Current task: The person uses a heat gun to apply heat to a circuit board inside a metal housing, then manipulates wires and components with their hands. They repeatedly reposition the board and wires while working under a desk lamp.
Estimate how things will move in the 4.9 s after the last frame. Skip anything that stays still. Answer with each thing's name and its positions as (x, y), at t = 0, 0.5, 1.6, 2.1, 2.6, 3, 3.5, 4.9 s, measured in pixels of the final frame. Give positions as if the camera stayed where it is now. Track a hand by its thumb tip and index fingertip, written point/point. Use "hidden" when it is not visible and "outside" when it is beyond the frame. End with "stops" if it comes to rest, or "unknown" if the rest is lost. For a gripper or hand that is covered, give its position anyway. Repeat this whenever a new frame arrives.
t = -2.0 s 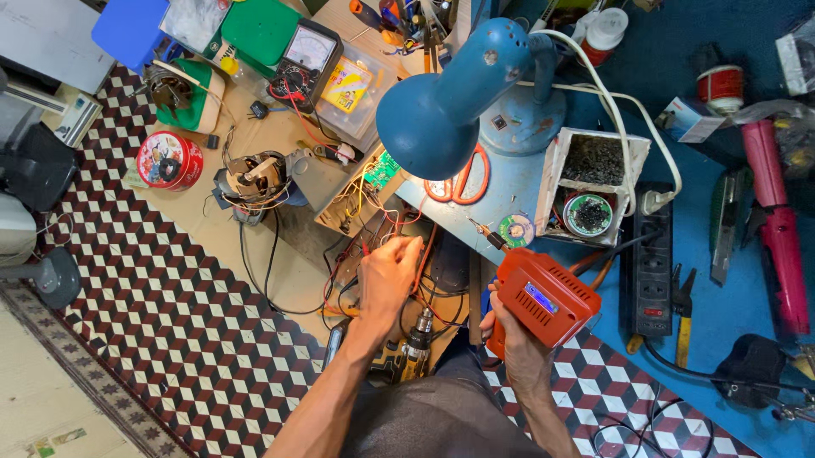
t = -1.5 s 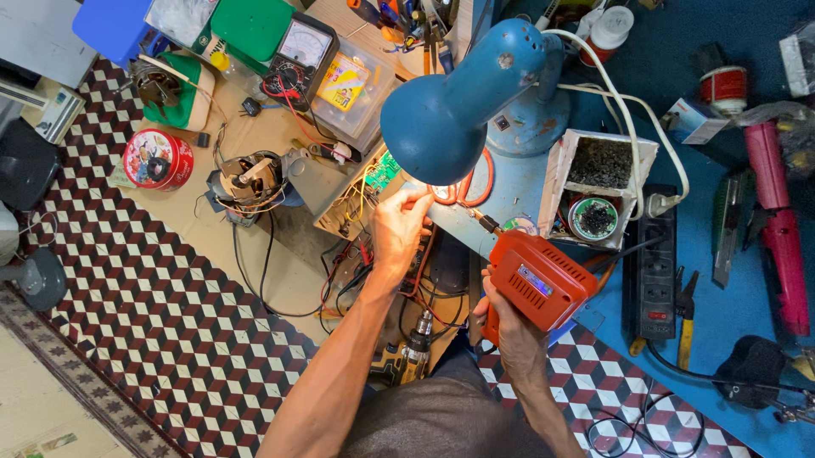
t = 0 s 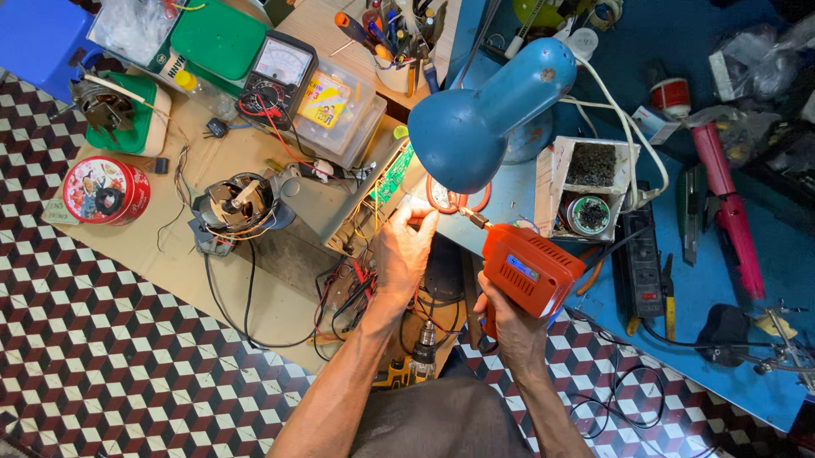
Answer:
orange soldering gun: (527, 272) (522, 275) (519, 277) (520, 278) (519, 277) (520, 277) (535, 283) (437, 255)
thin white wire: (430, 211) (428, 215) (430, 218) (430, 219) (430, 218) (432, 218) (427, 220) (377, 217)
left hand: (436, 213)/(431, 214) (433, 218)/(427, 218) (436, 221)/(428, 221) (436, 223)/(427, 224) (436, 225)/(430, 225) (437, 224)/(429, 225) (434, 224)/(426, 222) (377, 166)/(371, 164)
right hand: (485, 282)/(484, 280) (482, 287)/(481, 282) (480, 293)/(479, 285) (480, 292)/(478, 288) (479, 294)/(477, 288) (481, 294)/(480, 289) (488, 293)/(492, 275) (398, 257)/(395, 260)

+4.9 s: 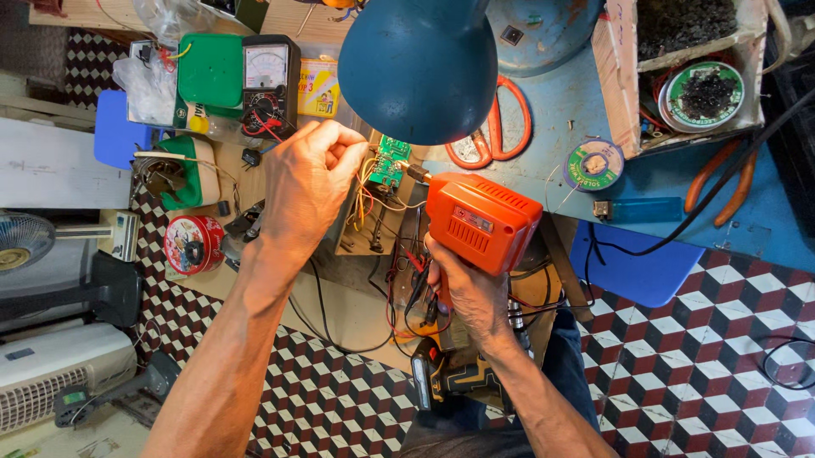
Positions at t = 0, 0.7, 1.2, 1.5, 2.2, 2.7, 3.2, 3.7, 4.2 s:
orange soldering gun: (480, 225) (478, 223) (478, 222) (477, 222) (480, 222) (480, 221) (528, 235) (490, 226) (493, 225)
left hand: (362, 143)/(355, 144) (363, 146)/(356, 146) (364, 146)/(356, 149) (364, 144)/(356, 147) (363, 142)/(355, 145) (363, 142)/(355, 145) (362, 141)/(354, 143) (377, 146)/(373, 136) (369, 150)/(365, 147)
right hand: (429, 242)/(431, 245) (429, 240)/(429, 240) (428, 238)/(430, 238) (427, 238)/(429, 240) (428, 239)/(430, 241) (429, 238)/(430, 239) (471, 236)/(474, 226) (441, 242)/(439, 250) (441, 241)/(441, 243)

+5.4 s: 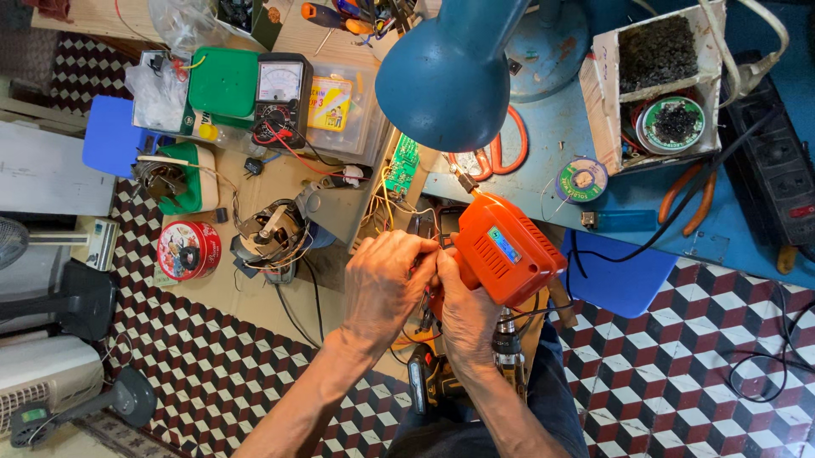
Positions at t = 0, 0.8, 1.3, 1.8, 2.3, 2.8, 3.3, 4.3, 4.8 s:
orange soldering gun: (503, 251) (508, 242) (492, 232) (485, 227) stops
thin white wire: (430, 219) (416, 207) stops
left hand: (437, 256)/(431, 246) (378, 182)/(369, 181) (387, 174)/(379, 179) (389, 176)/(384, 184) stops

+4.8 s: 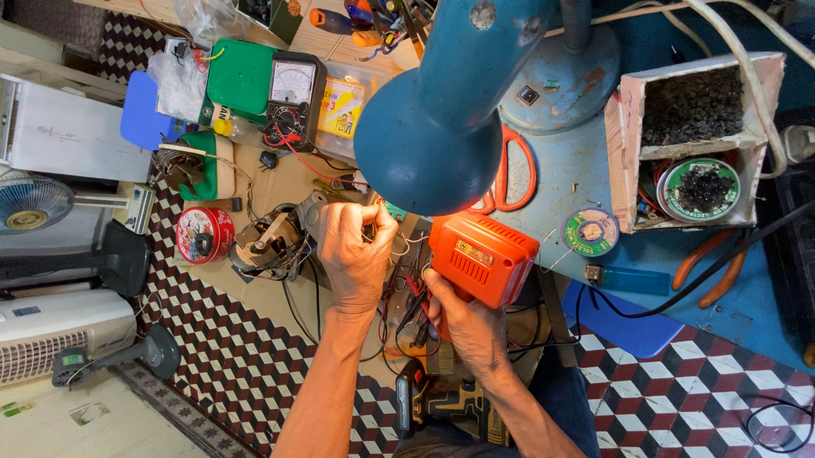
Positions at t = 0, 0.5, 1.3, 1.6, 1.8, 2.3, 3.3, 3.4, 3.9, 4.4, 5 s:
orange soldering gun: (479, 261) (478, 260) (479, 259) (480, 260) (480, 260) (483, 261) (506, 277) (506, 279) (522, 289) (535, 296) (540, 305)
right hand: (428, 276)/(430, 287) (427, 276)/(429, 286) (429, 276)/(430, 285) (428, 276)/(430, 284) (429, 277)/(429, 281) (432, 276)/(433, 281) (452, 290)/(452, 289) (452, 292)/(452, 290) (464, 300)/(462, 300) (480, 312)/(479, 295) (482, 319)/(482, 304)

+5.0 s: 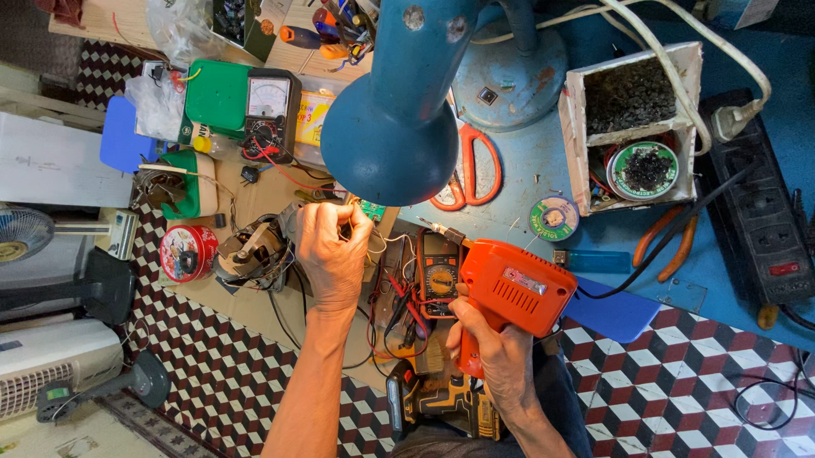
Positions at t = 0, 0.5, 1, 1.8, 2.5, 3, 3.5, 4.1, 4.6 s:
orange soldering gun: (512, 290) (542, 287) (641, 184) (631, 115) (641, 118) stops
grey housing with green circuit board: (377, 229) (377, 229) (377, 229) (377, 229) (359, 221) (368, 226) (360, 227) (343, 239) (332, 250)
thin white wire: (391, 239) (392, 237) (393, 237) (394, 238) (384, 255) stops
left hand: (355, 210)/(348, 219) (356, 207)/(347, 217) (353, 208)/(347, 217) (358, 209)/(350, 213) (362, 207)/(347, 204) (330, 273)/(347, 266) (320, 226)/(345, 220) (292, 230)/(318, 228) (279, 233)/(304, 235)
right hand: (460, 308)/(460, 295) (492, 304)/(486, 299) (578, 212)/(568, 225) (594, 164)/(608, 173) (457, 286)/(481, 251) (457, 294)/(459, 288) (498, 325)/(506, 307) (425, 277)/(439, 245) (368, 243)/(372, 226)

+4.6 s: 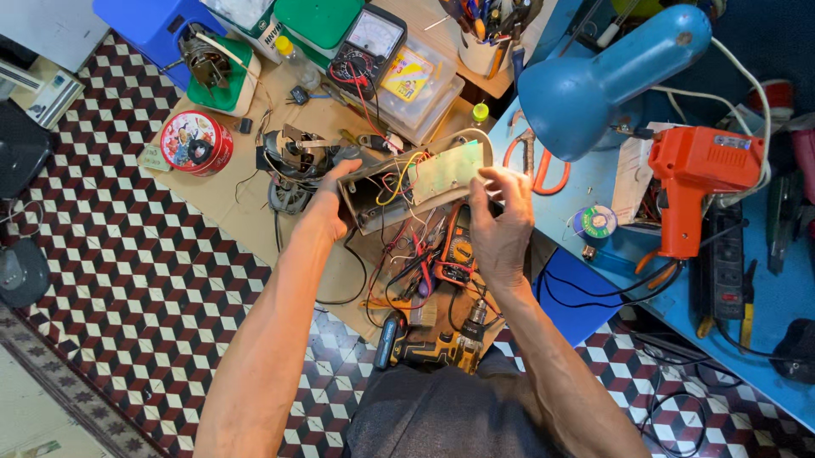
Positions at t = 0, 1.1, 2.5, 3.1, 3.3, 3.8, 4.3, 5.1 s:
grey housing with green circuit board: (410, 184) (403, 184) (410, 171) (404, 158) (411, 160) (419, 155) (420, 167) (430, 170)
left hand: (360, 153)/(377, 165) (353, 155)/(366, 167) (359, 147)/(379, 159) (348, 148)/(369, 152) (355, 148)/(376, 155) (363, 150)/(380, 151) (361, 161)/(379, 171) (371, 166)/(379, 172)
right hand: (472, 184)/(480, 172) (472, 182)/(479, 177) (405, 199)/(398, 156) (433, 204)/(445, 190) (436, 180)/(460, 161) (429, 166)/(463, 135) (484, 158)/(482, 159) (496, 142)/(495, 143)

